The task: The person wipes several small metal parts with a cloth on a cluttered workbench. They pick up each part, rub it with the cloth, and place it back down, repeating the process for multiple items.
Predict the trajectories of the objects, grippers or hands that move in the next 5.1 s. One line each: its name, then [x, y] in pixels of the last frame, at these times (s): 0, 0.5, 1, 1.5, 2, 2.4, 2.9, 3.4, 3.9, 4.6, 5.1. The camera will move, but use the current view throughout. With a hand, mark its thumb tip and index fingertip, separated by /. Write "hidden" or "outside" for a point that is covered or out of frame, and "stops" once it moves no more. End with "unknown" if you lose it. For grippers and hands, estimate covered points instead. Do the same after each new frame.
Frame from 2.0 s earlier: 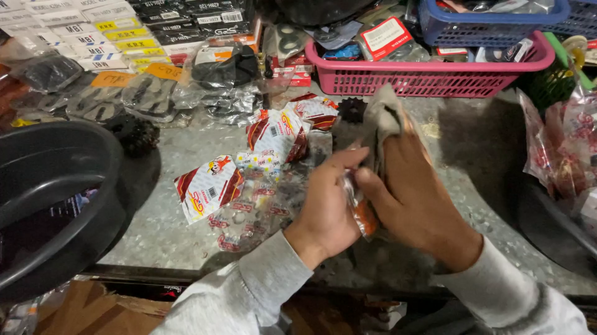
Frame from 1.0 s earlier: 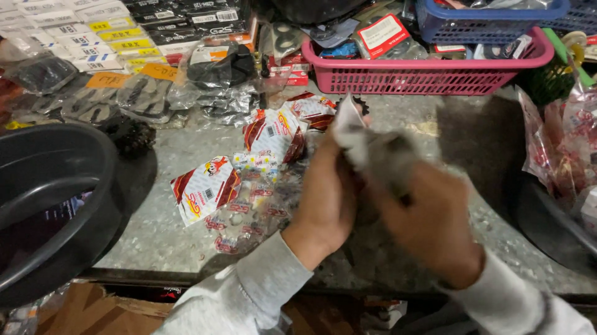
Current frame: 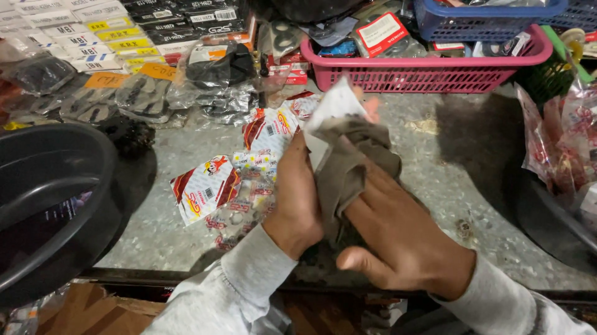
grey-brown wiping cloth: [353, 166] [394, 116] [352, 175] [388, 129] [348, 173] [384, 137] [361, 158] [369, 167] [384, 126] [406, 211] [430, 186]
white and orange sprocket packet: [331, 119] [374, 169] [359, 114] [367, 166] [379, 117] [363, 160] [390, 116] [331, 123] [351, 140] outside hidden
left hand: [309, 128]/[343, 122] [363, 146]/[398, 148] [332, 118]/[379, 90] [362, 133]/[400, 115] [345, 163]/[364, 152] [345, 132]/[388, 126] [361, 150]/[401, 129] [313, 120]/[353, 93] [324, 125]/[382, 107] outside outside
right hand: [340, 258]/[322, 177] [368, 197]/[364, 142] [343, 271]/[327, 177] [369, 209]/[356, 141] [347, 265]/[348, 223] [363, 221]/[344, 141] [359, 236]/[337, 152] [328, 249]/[325, 183] [359, 187]/[348, 131] [347, 231]/[335, 212] [350, 217]/[329, 183]

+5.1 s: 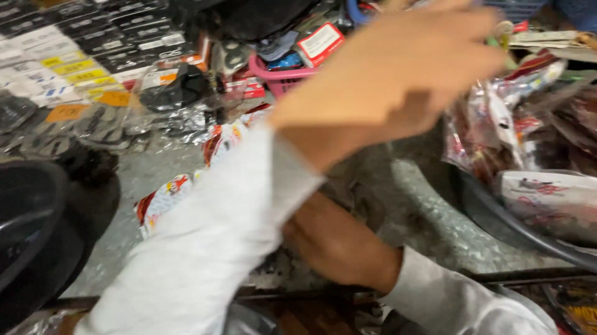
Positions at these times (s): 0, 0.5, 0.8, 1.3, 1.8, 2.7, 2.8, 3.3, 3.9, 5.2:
grey-brown wiping cloth: [354, 191] [318, 182] [316, 184] [316, 183] [324, 191] [296, 155] [284, 149] [296, 142] [295, 140] [276, 143]
red and white sprocket packet: [224, 141] [234, 145] [242, 146] [240, 144] [273, 138] [266, 114] [249, 117] hidden hidden [260, 134]
left hand: [479, 77]/[495, 61] [236, 168]/[210, 157] [245, 163]/[228, 146] [230, 151]/[222, 142] [236, 130]/[255, 117] [239, 130]/[276, 113] [223, 125]/[267, 114] [261, 133]/[308, 127] [275, 145]/[319, 136] [242, 137]/[277, 126]
right hand: [283, 231]/[261, 200] [345, 129]/[320, 136] [339, 134]/[311, 132] [341, 133]/[308, 136] [336, 138]/[319, 136] [279, 211]/[279, 196] [272, 210]/[276, 196] [276, 219]/[285, 189] [277, 208]/[281, 154] [257, 221]/[268, 162]

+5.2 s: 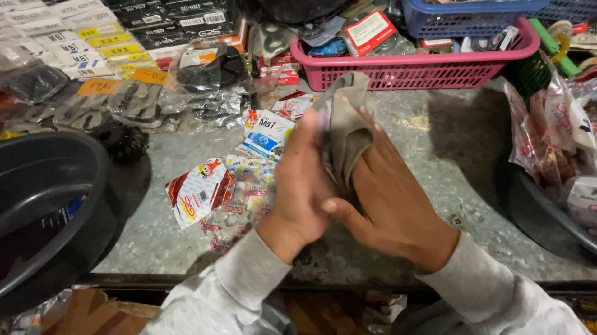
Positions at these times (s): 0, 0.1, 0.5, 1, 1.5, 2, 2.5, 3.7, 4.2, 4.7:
grey-brown wiping cloth: [347, 126] [348, 126] [337, 131] [336, 146] [333, 141] [332, 146] [345, 146] [356, 142] [352, 164] [375, 121]
red and white sprocket packet: [323, 116] [316, 115] [287, 110] [310, 106] [298, 104] [291, 106] [317, 107] hidden [315, 114] [348, 158]
left hand: [310, 117]/[344, 109] [320, 123]/[364, 102] [256, 103]/[307, 83] [290, 115]/[322, 96] [273, 116]/[309, 93] [257, 104]/[300, 81] [294, 130]/[323, 113] [330, 130]/[367, 128] [282, 116]/[334, 99] [341, 131]/[373, 124]
right hand: [324, 204]/[331, 146] [320, 206]/[332, 150] [312, 230]/[312, 166] [322, 227]/[320, 158] [322, 234]/[313, 187] [326, 210]/[343, 188] [331, 236]/[350, 212] [330, 209]/[335, 163] [323, 232]/[329, 202] [353, 168]/[364, 148]

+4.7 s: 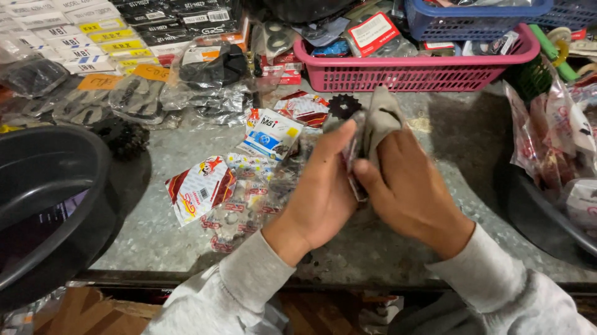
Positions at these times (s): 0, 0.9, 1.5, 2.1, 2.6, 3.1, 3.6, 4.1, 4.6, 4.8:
grey-brown wiping cloth: [382, 121] [400, 138] [409, 156] [371, 133] [366, 152] [366, 163] [379, 141] [370, 161] [392, 145] [382, 155]
red and white sprocket packet: [355, 156] [361, 156] [388, 128] [345, 142] [340, 112] [321, 117] [340, 145] [332, 113] [343, 140] [333, 136]
left hand: [350, 129]/[382, 123] [355, 144]/[373, 130] [359, 153]/[365, 124] [347, 138]/[379, 136] [316, 120]/[361, 133] [282, 111]/[335, 91] [317, 128]/[377, 129] [294, 118]/[360, 99] [310, 124]/[366, 104] [304, 120]/[355, 100]
right hand: [359, 167]/[370, 148] [391, 143]/[396, 145] [412, 125]/[411, 119] [346, 184]/[355, 123] [342, 221]/[330, 149] [329, 240]/[322, 161] [344, 193]/[352, 129] [318, 248]/[321, 157] [353, 198]/[356, 153] [342, 211]/[357, 128]

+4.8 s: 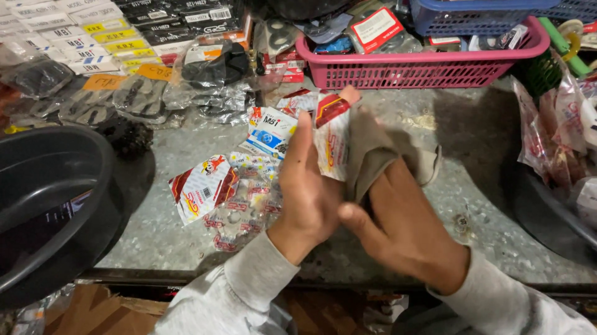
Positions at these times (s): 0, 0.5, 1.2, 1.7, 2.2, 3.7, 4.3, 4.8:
grey-brown wiping cloth: [381, 154] [372, 151] [370, 163] [373, 159] [382, 146] hidden [385, 176] [393, 151]
red and white sprocket packet: [331, 135] [334, 126] [333, 119] [315, 130] [329, 143] outside hidden hidden
white, blue and yellow MBI packet: [271, 132] [271, 132] [271, 132] [271, 132] [271, 132] [271, 132] [271, 132] [302, 134]
left hand: [302, 119]/[353, 98] [322, 120]/[368, 116] [311, 124]/[357, 109] [283, 117]/[323, 94] [302, 124]/[346, 117] outside [359, 45]/[365, 23] [301, 150]/[292, 131]
right hand: [341, 210]/[356, 127] [335, 212]/[342, 174] [325, 235]/[326, 166] [326, 223]/[336, 144] [332, 201]/[340, 141] [346, 187]/[344, 181] [377, 155]/[357, 168] [411, 130]/[396, 120]

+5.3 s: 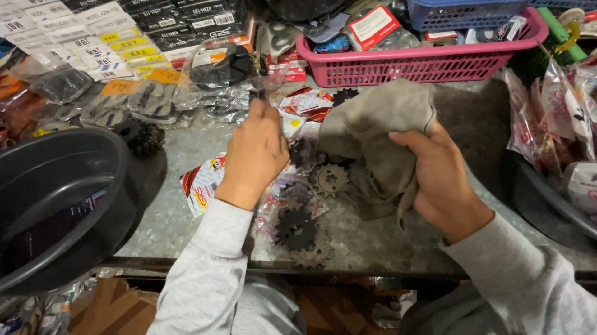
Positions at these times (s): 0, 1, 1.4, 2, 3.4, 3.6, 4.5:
grey-brown wiping cloth: [381, 144] [399, 128] [393, 122] [383, 114] [361, 135] [375, 124] [350, 159]
white, blue and yellow MBI packet: [290, 126] [347, 127] [344, 128] [355, 135] hidden [342, 132] [332, 103]
left hand: [276, 135]/[274, 124] [342, 155]/[335, 119] [307, 110]/[343, 85] [342, 127]/[375, 131] [312, 120]/[361, 121] [310, 115]/[364, 108] [288, 116]/[324, 82]
right hand: [398, 137]/[390, 112] [360, 132]/[377, 121] [369, 143]/[375, 101] [354, 147]/[363, 82] [339, 190]/[341, 135] [343, 163]/[354, 90] [316, 220]/[320, 134]

